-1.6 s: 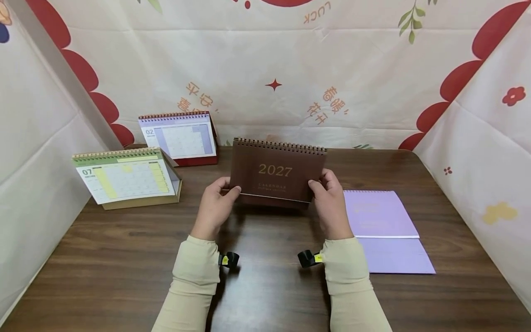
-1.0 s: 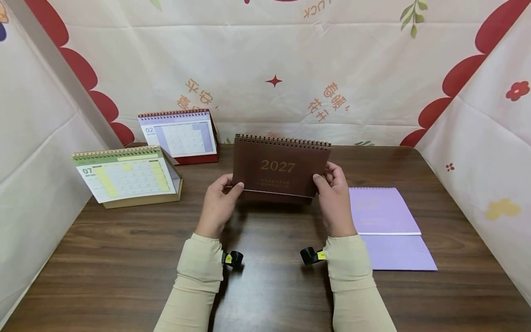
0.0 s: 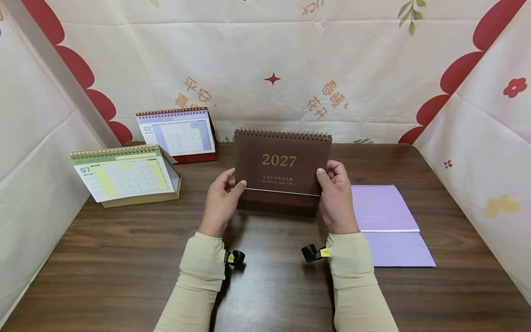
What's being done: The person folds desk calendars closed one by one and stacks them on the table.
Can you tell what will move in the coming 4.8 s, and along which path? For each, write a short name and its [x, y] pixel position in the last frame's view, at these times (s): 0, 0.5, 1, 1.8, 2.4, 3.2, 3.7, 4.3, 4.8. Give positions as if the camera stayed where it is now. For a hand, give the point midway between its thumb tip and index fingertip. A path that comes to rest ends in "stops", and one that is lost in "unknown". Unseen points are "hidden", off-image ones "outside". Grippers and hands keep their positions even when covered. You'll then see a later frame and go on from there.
brown 2027 desk calendar: [280, 170] [279, 169] [281, 171] [276, 167] [276, 166] [270, 165] [286, 170] [322, 181] [354, 195]
left hand: [251, 175] [251, 177] [253, 179] [251, 181] [250, 179] [244, 174] [259, 175] [297, 186] [330, 197]
right hand: [329, 166] [328, 166] [329, 166] [326, 165] [324, 164] [317, 163] [334, 158] [367, 168] [396, 184]

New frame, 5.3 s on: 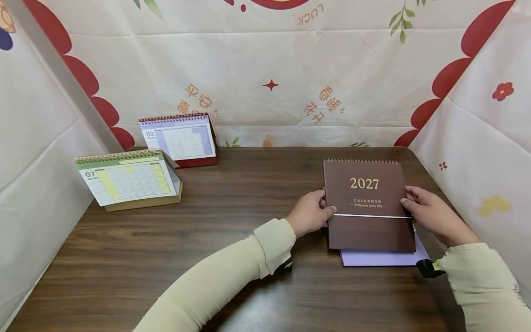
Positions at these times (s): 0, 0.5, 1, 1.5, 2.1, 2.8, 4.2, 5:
brown 2027 desk calendar: [368, 205] [376, 212] [356, 208] [297, 209] [278, 213] stops
left hand: [344, 205] [352, 216] [330, 206] [273, 210] [252, 210] [283, 198] [287, 202] [251, 206]
right hand: [408, 193] [414, 200] [393, 196] [336, 201] [320, 207] [298, 193] [296, 197] [318, 203]

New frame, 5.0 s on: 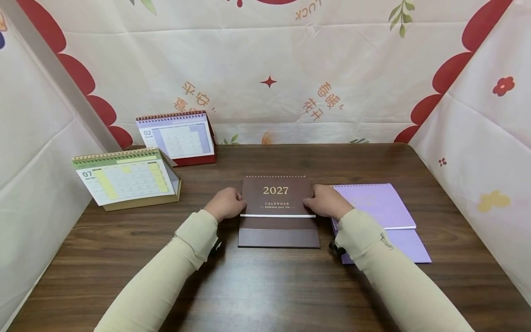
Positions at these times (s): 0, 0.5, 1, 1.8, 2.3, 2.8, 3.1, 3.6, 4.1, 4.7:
brown 2027 desk calendar: [277, 210] [280, 201] [301, 202] [365, 208] [376, 214] [369, 217] stops
left hand: [250, 205] [253, 196] [272, 191] [336, 203] [362, 219] [357, 221] [357, 222] [289, 203] [183, 185] [110, 177]
right hand: [318, 201] [322, 187] [340, 191] unknown

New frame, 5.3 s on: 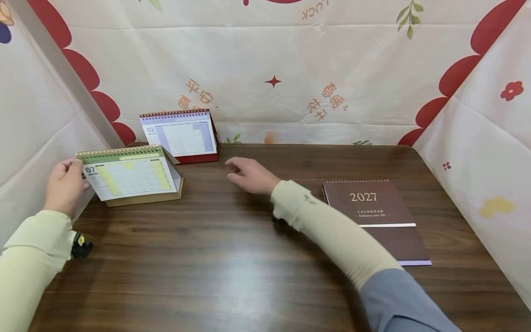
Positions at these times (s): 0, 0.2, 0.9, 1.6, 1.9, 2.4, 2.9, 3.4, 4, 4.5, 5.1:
green and yellow desk calendar with white cover: [130, 176] [130, 175] [131, 178] [142, 178] [143, 178] [147, 177] [151, 178] [154, 178] [157, 178] stops
left hand: [92, 160] [101, 165] [106, 170] [119, 167] [123, 165] [128, 162] [133, 161] [137, 158] [144, 157] stops
right hand: [234, 169] [221, 169] [180, 177] [181, 187] [181, 189] [184, 193] [185, 196] [185, 199] [184, 203] [183, 204] [190, 199]

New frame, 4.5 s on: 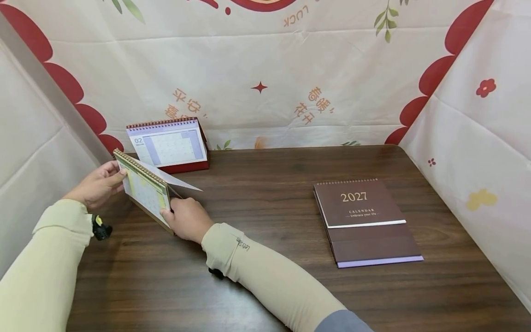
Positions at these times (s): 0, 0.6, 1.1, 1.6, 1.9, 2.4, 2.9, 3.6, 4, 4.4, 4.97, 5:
left hand: [135, 168] [132, 165] [130, 158] [133, 161] [131, 161] [134, 161] [136, 163] [138, 163] [137, 164] [132, 164] [59, 111] [56, 105]
right hand: [174, 214] [181, 208] [191, 196] [191, 200] [191, 199] [178, 197] [160, 183] [156, 183] [157, 171] stops

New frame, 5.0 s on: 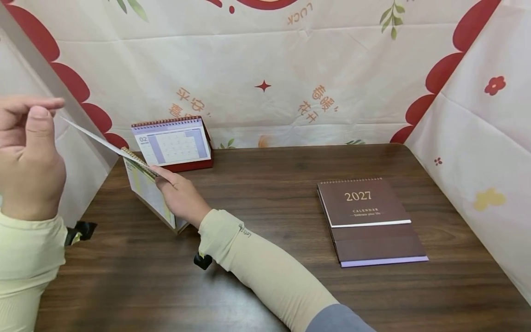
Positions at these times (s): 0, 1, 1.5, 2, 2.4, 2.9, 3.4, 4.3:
left hand: [63, 105] [128, 175] [142, 154] [145, 150] [145, 149] [145, 150] [146, 151] [137, 152]
right hand: [162, 170] [160, 169] [161, 170] [163, 173] [163, 177] [167, 179] [172, 186] [175, 192]

